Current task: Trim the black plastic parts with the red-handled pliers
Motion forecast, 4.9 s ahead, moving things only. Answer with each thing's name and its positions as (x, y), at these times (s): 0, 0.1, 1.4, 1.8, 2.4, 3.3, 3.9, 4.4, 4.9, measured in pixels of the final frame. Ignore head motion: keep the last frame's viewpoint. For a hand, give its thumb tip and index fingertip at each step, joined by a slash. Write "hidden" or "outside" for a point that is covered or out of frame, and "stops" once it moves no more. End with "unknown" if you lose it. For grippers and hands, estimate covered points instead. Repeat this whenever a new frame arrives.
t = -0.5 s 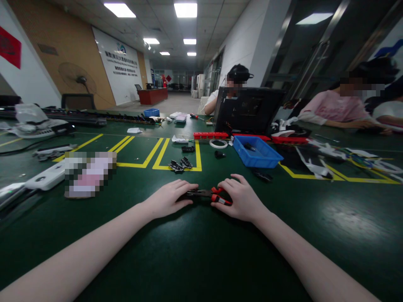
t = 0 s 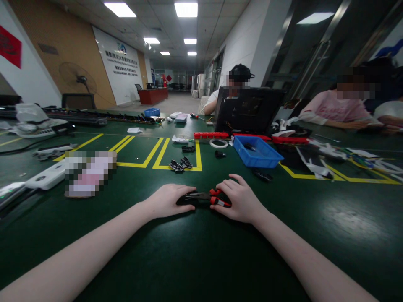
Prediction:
right hand: (212, 205)/(215, 191) (212, 205)/(215, 191) (218, 205)/(221, 191) (219, 202)/(221, 190) (223, 197)/(218, 186) (225, 201)/(220, 194) stops

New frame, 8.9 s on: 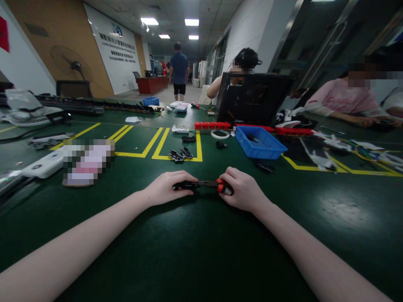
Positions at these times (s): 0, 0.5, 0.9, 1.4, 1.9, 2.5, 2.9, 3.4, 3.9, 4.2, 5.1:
right hand: (222, 189)/(221, 183) (222, 191)/(221, 184) (213, 195)/(221, 187) (214, 192)/(221, 185) stops

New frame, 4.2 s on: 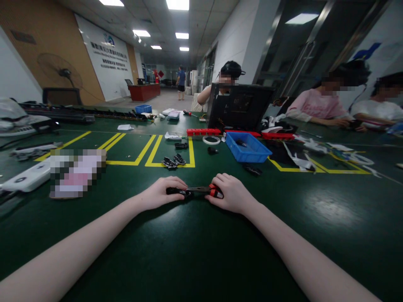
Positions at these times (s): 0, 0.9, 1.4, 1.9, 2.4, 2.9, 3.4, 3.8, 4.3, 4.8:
left hand: (183, 196)/(190, 191) (185, 195)/(192, 185) (187, 201)/(192, 186) (185, 196)/(194, 183) (185, 195)/(192, 184) (185, 195)/(191, 188) (185, 196)/(193, 187) stops

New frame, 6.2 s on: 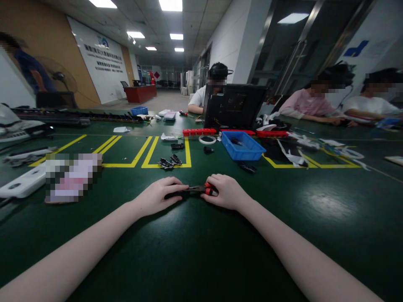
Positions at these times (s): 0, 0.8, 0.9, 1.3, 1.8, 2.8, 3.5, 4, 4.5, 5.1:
left hand: (180, 197)/(190, 188) (181, 192)/(183, 193) (182, 192)/(183, 193) (182, 193)/(183, 194) (182, 192)/(182, 193) (183, 201)/(188, 191) stops

